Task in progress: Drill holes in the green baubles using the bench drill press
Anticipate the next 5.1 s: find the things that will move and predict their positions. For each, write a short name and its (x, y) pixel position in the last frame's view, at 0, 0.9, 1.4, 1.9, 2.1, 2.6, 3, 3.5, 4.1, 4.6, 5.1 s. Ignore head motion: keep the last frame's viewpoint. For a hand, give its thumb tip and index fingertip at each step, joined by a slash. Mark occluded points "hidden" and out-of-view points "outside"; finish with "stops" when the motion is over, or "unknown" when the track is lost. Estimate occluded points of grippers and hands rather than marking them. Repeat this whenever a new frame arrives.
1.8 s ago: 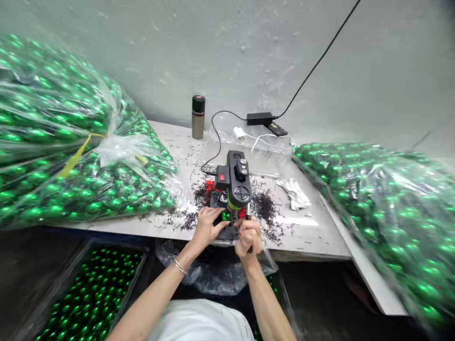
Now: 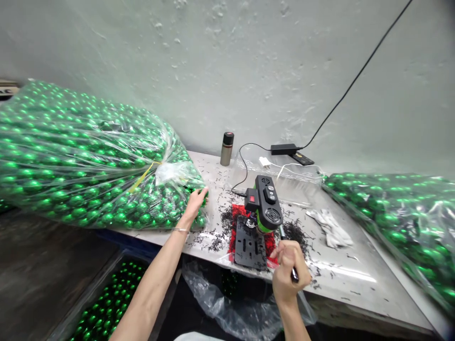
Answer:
drill press lever with black grip: (291, 266) (291, 269) (292, 269) (292, 270) (291, 269) (294, 270) (294, 267) (293, 269) (281, 271) (304, 261) (295, 268)
shiny green bauble: hidden (221, 245) (222, 222) (223, 203) (220, 204) (231, 226) (248, 235) (255, 241) (255, 238) (253, 244) (236, 294)
shiny green bauble: hidden (228, 230) (227, 223) (225, 216) stops
left hand: (209, 188)/(209, 193) (227, 225)/(228, 222) unknown
right hand: (285, 249)/(278, 266) (286, 251)/(276, 261) (287, 252)/(276, 263) (286, 252)/(276, 263) (286, 253)/(276, 263) (287, 251)/(277, 262) (288, 249)/(279, 261) (287, 252)/(277, 262) (280, 266)/(269, 271) (292, 244)/(283, 258) (289, 247)/(280, 263)

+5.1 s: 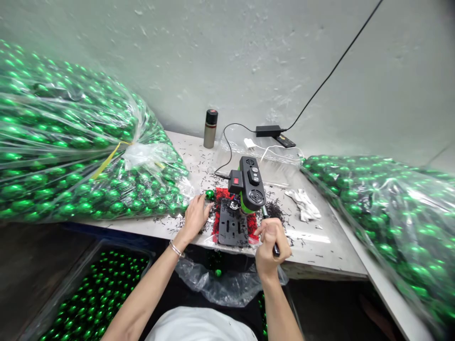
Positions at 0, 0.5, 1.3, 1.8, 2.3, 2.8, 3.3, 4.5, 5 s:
drill press lever with black grip: (274, 243) (271, 242) (270, 244) (269, 245) (269, 245) (262, 246) (255, 245) (270, 244) (269, 246)
shiny green bauble: (210, 195) (211, 200) (213, 209) (226, 217) (235, 219) (238, 221) (237, 221) hidden hidden
shiny green bauble: hidden hidden hidden hidden hidden hidden hidden (188, 187) (219, 216)
left hand: (212, 202)/(209, 195) (216, 177)/(211, 173) (220, 209)/(217, 201) (228, 218)/(227, 212) (234, 224)/(234, 213) (239, 227)/(238, 216) (239, 227)/(238, 217) (195, 188)/(192, 188) (219, 214)/(220, 208)
right hand: (269, 225)/(260, 240) (266, 228)/(259, 243) (265, 229)/(257, 243) (265, 230)/(256, 244) (264, 231)/(255, 241) (259, 238)/(252, 247) (254, 241)/(247, 246) (267, 229)/(258, 242) (265, 231)/(257, 245)

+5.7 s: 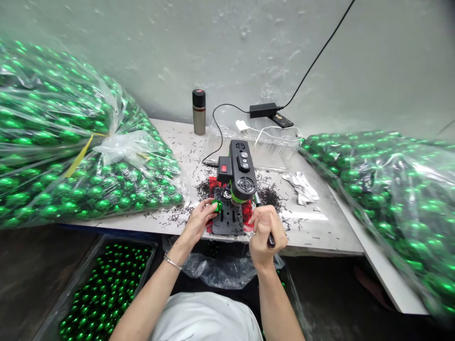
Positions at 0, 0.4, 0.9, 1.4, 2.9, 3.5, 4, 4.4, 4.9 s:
drill press lever with black grip: (268, 233) (270, 230) (262, 238) (250, 236) (262, 235) stops
shiny green bauble: (218, 206) (227, 208) (229, 211) (229, 212) hidden hidden hidden hidden hidden
shiny green bauble: hidden hidden hidden hidden (177, 173) (189, 198) (222, 210) (227, 212) (230, 213)
left hand: (217, 204)/(214, 200) (229, 212)/(227, 204) (230, 216)/(229, 207) (230, 216)/(230, 207) (184, 177)/(180, 171) (192, 196)/(196, 187) (225, 212)/(223, 202) (227, 214)/(227, 204) (231, 216)/(229, 205)
right hand: (261, 215)/(254, 233) (263, 212)/(256, 229) (256, 224)/(250, 237) (246, 232)/(241, 237) (256, 220)/(249, 234) (257, 221)/(249, 235) (256, 221)/(248, 235) stops

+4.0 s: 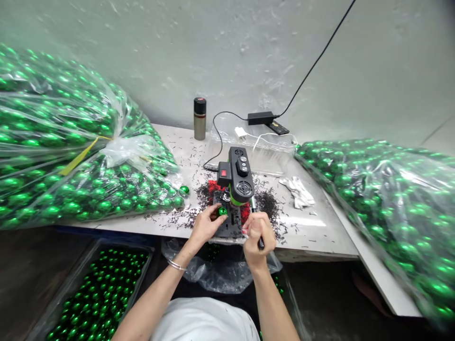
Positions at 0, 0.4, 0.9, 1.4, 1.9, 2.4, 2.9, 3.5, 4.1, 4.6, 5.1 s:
drill press lever with black grip: (259, 236) (259, 236) (258, 237) (253, 237) (268, 230) (262, 234) (260, 235) (260, 235) (268, 229) (266, 232) (261, 236)
shiny green bauble: (223, 211) (227, 214) (230, 214) (229, 213) (226, 216) (204, 273) hidden hidden hidden hidden hidden
shiny green bauble: (184, 191) (184, 191) (184, 191) (184, 191) (184, 191) (186, 191) (188, 191) (214, 207) (226, 209) (227, 215) (228, 214)
left hand: (225, 215)/(223, 205) (227, 217)/(226, 207) (230, 219)/(229, 208) (231, 219)/(229, 208) (231, 222)/(228, 211) (193, 185)/(197, 186) (191, 193)/(190, 190) (215, 204)/(213, 199) (229, 213)/(225, 206) (227, 219)/(228, 209) (230, 218)/(230, 209)
right hand: (255, 221)/(247, 236) (254, 222)/(247, 236) (254, 224)/(247, 238) (252, 233)/(244, 239) (262, 215)/(251, 227) (258, 219)/(248, 231) (257, 220)/(249, 236) (256, 221)/(246, 233) (261, 211)/(253, 225) (259, 216)/(254, 233) (255, 224)/(250, 237)

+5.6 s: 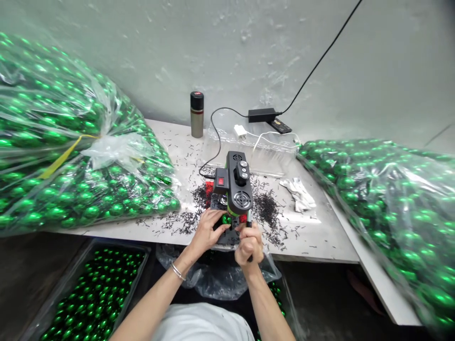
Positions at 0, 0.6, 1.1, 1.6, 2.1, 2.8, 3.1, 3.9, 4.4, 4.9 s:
drill press lever with black grip: (250, 246) (264, 249) (262, 248) (267, 247) (266, 247) (252, 249) (250, 247) (264, 247) stops
shiny green bauble: (227, 220) (212, 258) hidden hidden hidden hidden hidden hidden hidden hidden
shiny green bauble: hidden hidden (162, 183) (203, 214) (224, 220) (226, 220) (225, 222) (198, 307) hidden hidden
shiny green bauble: hidden hidden hidden hidden hidden hidden hidden hidden (175, 193) (207, 210)
left hand: (228, 224)/(228, 214) (211, 233)/(210, 218) (178, 179)/(172, 182) (208, 209)/(208, 205) (227, 223)/(225, 213) (229, 224)/(227, 213) (229, 223)/(227, 213) (175, 191)/(181, 190) (179, 195)/(179, 192) (210, 210)/(211, 204)
right hand: (246, 243)/(239, 248) (262, 228)/(251, 245) (258, 232)/(248, 246) (262, 227)/(251, 244) (259, 228)/(251, 244) (251, 245)/(240, 248) (247, 243)/(239, 246) (259, 229)/(248, 241) (258, 230)/(247, 243) (256, 231)/(247, 247)

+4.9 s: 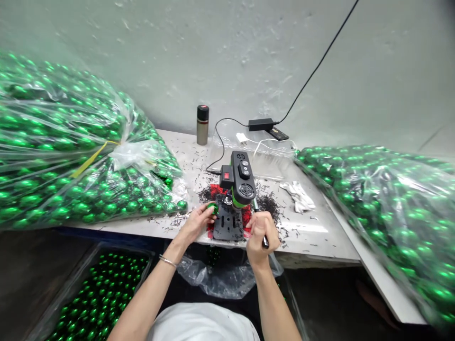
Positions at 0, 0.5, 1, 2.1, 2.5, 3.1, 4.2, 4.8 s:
drill press lever with black grip: (263, 235) (262, 236) (255, 239) (266, 235) (262, 236) (261, 237) (260, 238) (255, 240)
shiny green bauble: (213, 208) (228, 214) (230, 218) (225, 250) hidden hidden hidden hidden
shiny green bauble: hidden hidden hidden hidden hidden (190, 198) (228, 215) (231, 218)
left hand: (216, 208)/(217, 203) (230, 219)/(228, 209) (232, 221)/(231, 211) (221, 237)/(217, 219) (178, 194)/(181, 196) (193, 201)/(193, 193) (232, 219)/(228, 211) (232, 222)/(232, 212)
right hand: (259, 220)/(251, 235) (258, 222)/(249, 234) (253, 230)/(246, 239) (261, 217)/(252, 230) (259, 221)/(251, 235) (257, 223)/(249, 236) (257, 224)/(248, 236) (252, 233)/(244, 240)

